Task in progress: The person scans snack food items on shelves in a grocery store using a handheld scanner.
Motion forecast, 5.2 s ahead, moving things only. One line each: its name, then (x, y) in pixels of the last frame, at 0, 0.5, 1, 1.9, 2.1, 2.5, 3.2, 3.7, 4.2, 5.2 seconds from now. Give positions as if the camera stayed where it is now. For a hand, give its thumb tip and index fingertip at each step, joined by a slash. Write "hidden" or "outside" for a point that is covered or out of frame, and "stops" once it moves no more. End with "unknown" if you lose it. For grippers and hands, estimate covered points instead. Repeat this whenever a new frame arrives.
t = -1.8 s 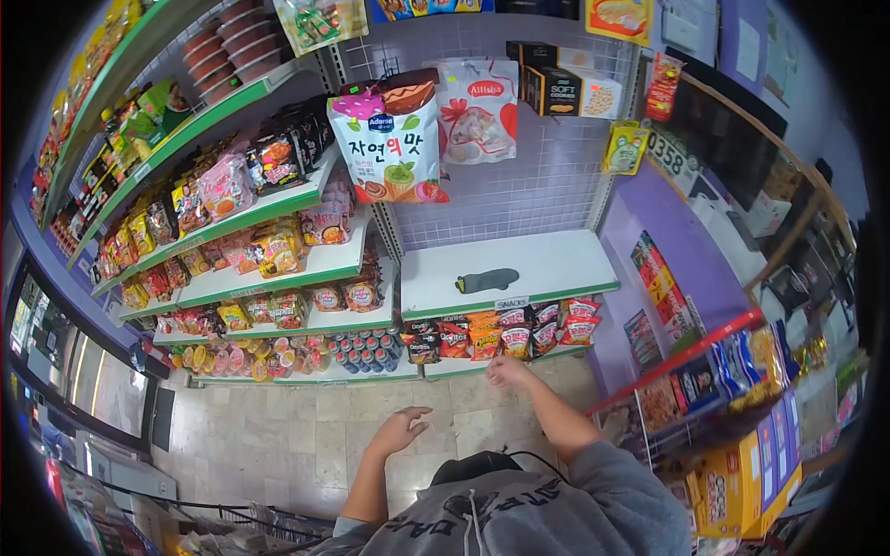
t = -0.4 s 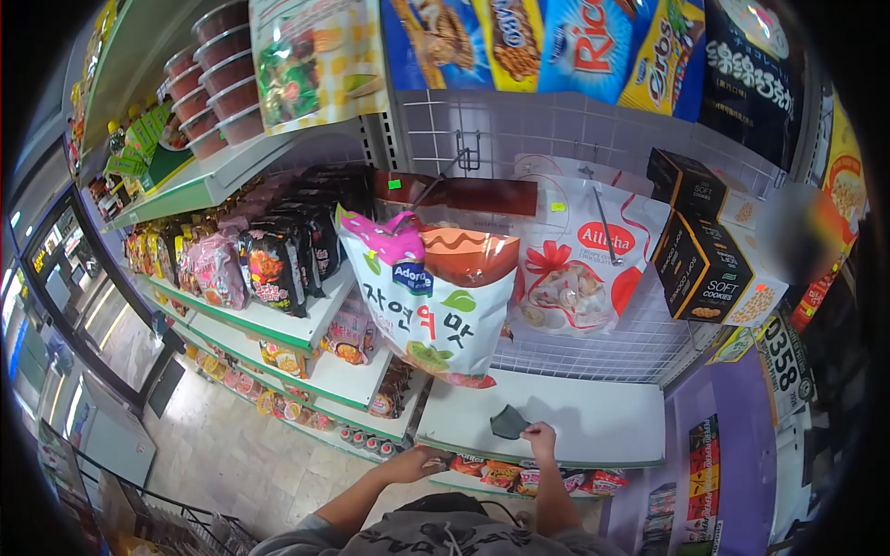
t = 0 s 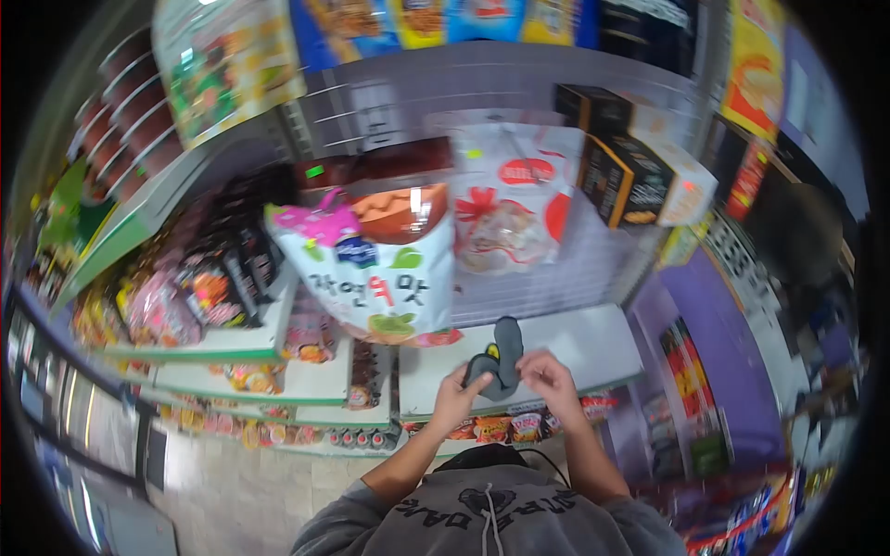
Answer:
gray and yellow cleaning cloth: (496, 361) (530, 447) (530, 447) (485, 460) (480, 462) (484, 475) (489, 389) (549, 339) (540, 328) (624, 327)
left hand: (489, 378)/(489, 369) (507, 377)/(509, 377) (482, 430)/(485, 429) (451, 519)/(454, 518) (440, 525)/(443, 524) (450, 524)/(453, 523) (458, 467)/(462, 463) (454, 418)/(454, 403) (468, 422)/(465, 404) (472, 424)/(465, 405)
right hand: (522, 383)/(524, 370) (522, 398)/(527, 384) (532, 459)/(530, 455) (490, 484)/(484, 479) (482, 480)/(477, 477) (477, 483)/(480, 482) (463, 395)/(465, 377) (531, 356)/(542, 344) (504, 348)/(514, 333) (614, 339)/(629, 331)

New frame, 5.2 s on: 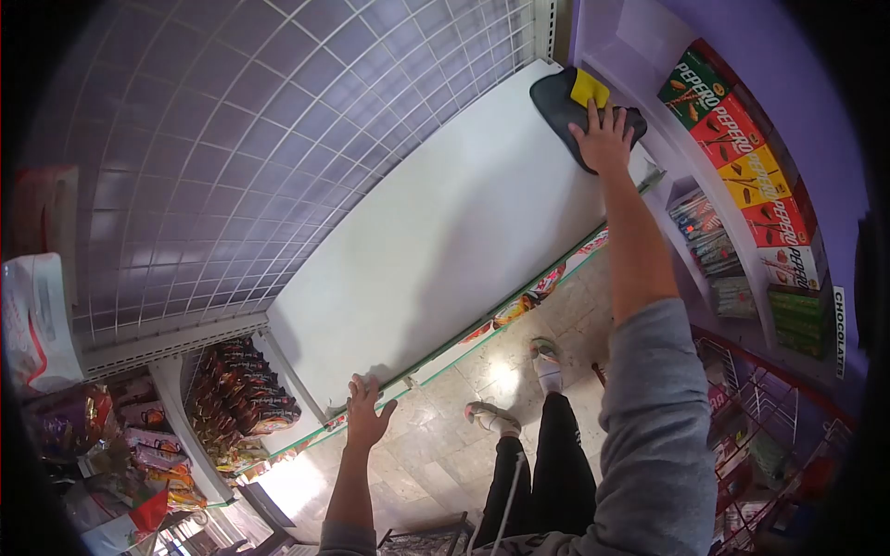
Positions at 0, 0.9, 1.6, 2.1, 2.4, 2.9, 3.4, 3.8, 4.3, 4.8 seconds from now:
gray and yellow cleaning cloth: (581, 111) (532, 211) (318, 315) (524, 150) (481, 143) (365, 324) (180, 312) (170, 320) (165, 333) (188, 269)
left hand: (395, 404)/(373, 377) (393, 407)/(371, 377) (394, 409)/(372, 379) (389, 408)/(366, 379) (393, 406)/(368, 380) (389, 414)/(368, 384) (360, 475)/(348, 457) (375, 517)/(374, 506) (365, 494)/(365, 482) (367, 426)/(347, 401)
right hand: (572, 126)/(595, 100) (551, 262)/(530, 192) (327, 347)/(315, 322) (522, 177)/(526, 142) (467, 179)/(479, 140) (389, 335)/(377, 327) (204, 310)/(178, 297) (171, 310)/(176, 305) (154, 317)/(149, 306) (214, 270)/(184, 259)

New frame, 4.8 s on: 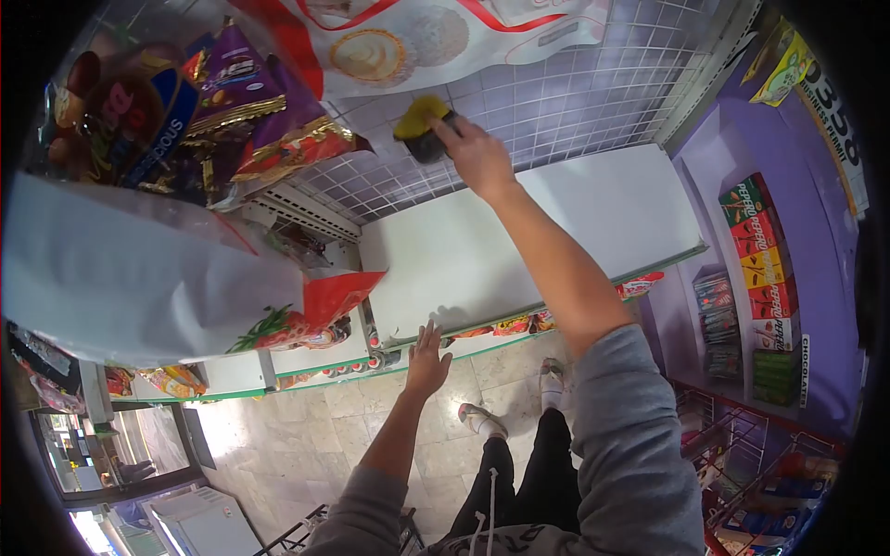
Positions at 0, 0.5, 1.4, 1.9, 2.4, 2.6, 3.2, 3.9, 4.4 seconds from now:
gray and yellow cleaning cloth: (426, 128) (413, 124) (505, 261) (629, 370) (726, 368) (742, 341) (754, 321) (747, 354) (740, 345)
left hand: (450, 357)/(438, 327) (463, 355)/(451, 325) (508, 358)/(496, 325) (616, 391)/(611, 369) (743, 347)/(748, 338) (766, 306)/(766, 298) (761, 241)/(765, 224) (743, 207)/(748, 197) (752, 209)/(757, 203)
right hand: (454, 144)/(431, 118) (441, 128)/(422, 107) (532, 264)/(530, 239) (640, 382)/(647, 366) (711, 391)/(737, 346) (767, 353)/(738, 325) (762, 338)/(760, 326) (752, 361)/(753, 358) (748, 351)/(747, 345)

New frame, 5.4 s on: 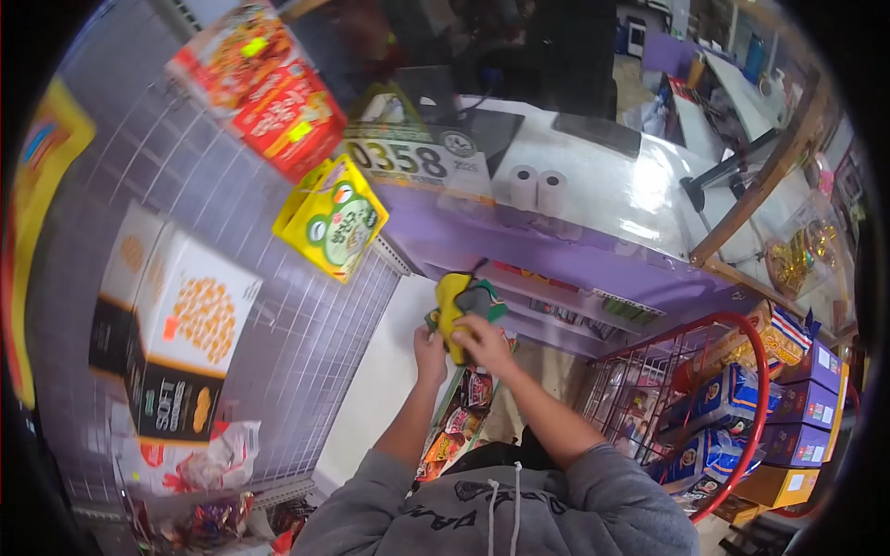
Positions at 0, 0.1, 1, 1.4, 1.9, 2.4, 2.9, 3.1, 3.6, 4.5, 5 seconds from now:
gray and yellow cleaning cloth: (466, 306) (431, 320) (414, 419) (351, 490) (318, 503) (353, 428) (328, 461) (345, 436) (336, 426) (384, 471) (349, 410)
green Pepero box: (489, 306) (477, 308) (351, 508) (309, 490) (280, 474) (350, 487) (293, 437) (301, 463) (280, 488) (265, 547) (265, 554)
left hand: (440, 327)/(434, 321) (432, 341)/(427, 331) (370, 477)/(343, 458) (314, 465)/(326, 445) (327, 446)/(337, 421) (361, 435)/(381, 417) (333, 433)/(341, 411) (328, 436)/(336, 421) (327, 445)/(319, 424) (370, 465)/(345, 443) (372, 466)/(355, 450)
right hand: (458, 335)/(458, 322) (433, 356)/(424, 339) (407, 382)/(415, 387) (351, 493)/(341, 457) (322, 529)/(301, 486) (325, 390)/(344, 402) (323, 486)/(316, 437) (323, 440)/(322, 395) (337, 468)/(313, 439) (397, 417)/(341, 417) (348, 424)/(344, 393)

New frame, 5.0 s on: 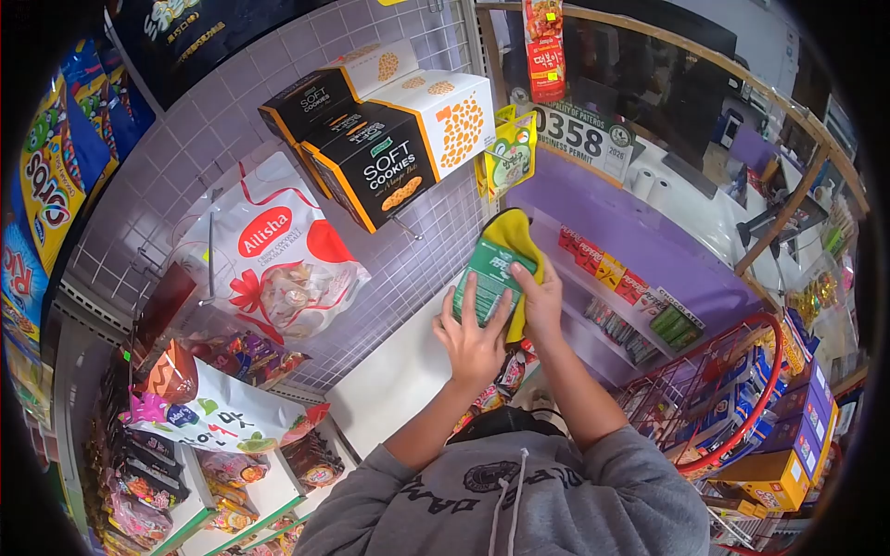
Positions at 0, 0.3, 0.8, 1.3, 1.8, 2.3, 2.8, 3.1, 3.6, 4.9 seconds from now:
gray and yellow cleaning cloth: (517, 257) (498, 288) (534, 301) (573, 300) (598, 340) (608, 322) (621, 323) (613, 323) (589, 293) (452, 385)
green Pepero box: (491, 282) (478, 268) (517, 322) (513, 294) (494, 311) stops
red Pepero box: (569, 240) (569, 240) (569, 240) (569, 240) (569, 240) hidden hidden hidden (544, 244) (402, 361)
left hand: (496, 327)/(507, 292) (484, 300)/(468, 266) (496, 328)/(506, 310) (503, 304)/(501, 294) (493, 318)/(489, 317) (555, 249)/(557, 237) (579, 229)/(576, 227) (567, 232)/(566, 230) (532, 247)/(526, 244) (369, 349)/(357, 336)
right hand: (515, 265)/(514, 246) (490, 305)/(488, 276) (529, 257)/(523, 279) (589, 263)/(584, 278) (609, 309)/(603, 318) (621, 299)/(615, 305) (636, 303)/(629, 307) (628, 302)/(620, 305) (604, 276)/(596, 275) (425, 359)/(434, 347)

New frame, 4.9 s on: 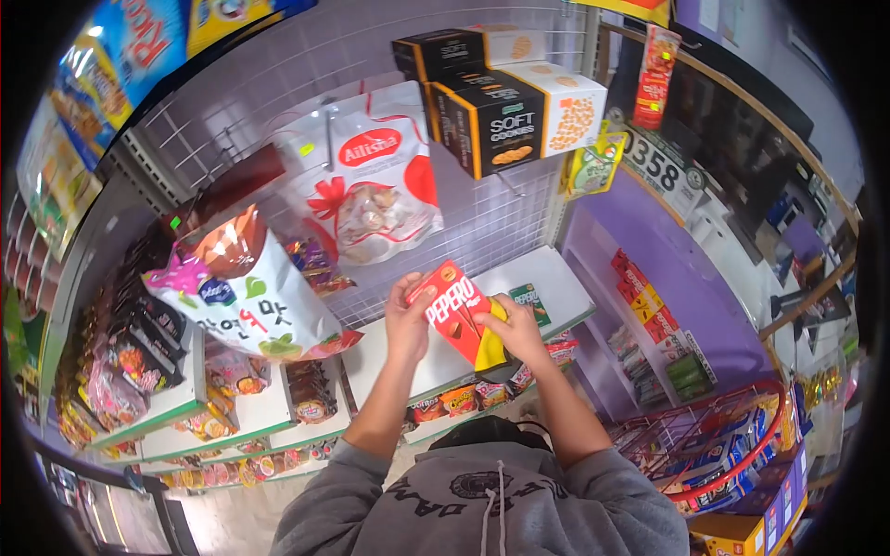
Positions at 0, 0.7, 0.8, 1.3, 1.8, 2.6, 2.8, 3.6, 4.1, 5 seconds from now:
gray and yellow cleaning cloth: (494, 347) (431, 300) (418, 314) (446, 292) (487, 322) (606, 328) (612, 342) (632, 348) (636, 351) (584, 253)
red Pepero box: (458, 309) (446, 324) (445, 326) (438, 335) (463, 293) (534, 314) (531, 305) (538, 278) hidden hidden
red Pepero box: (622, 264) (622, 264) (622, 264) (622, 264) (622, 264) (622, 264) (622, 264) hidden hidden (572, 255)
right hand: (478, 314)/(487, 308) (416, 310)/(424, 263) (400, 362)/(405, 308) (444, 281)/(452, 254) (480, 282)/(489, 269) (617, 301)/(620, 305) (621, 319)/(623, 324) (642, 330)/(642, 334) (646, 336)/(644, 341) (583, 257)/(593, 237)

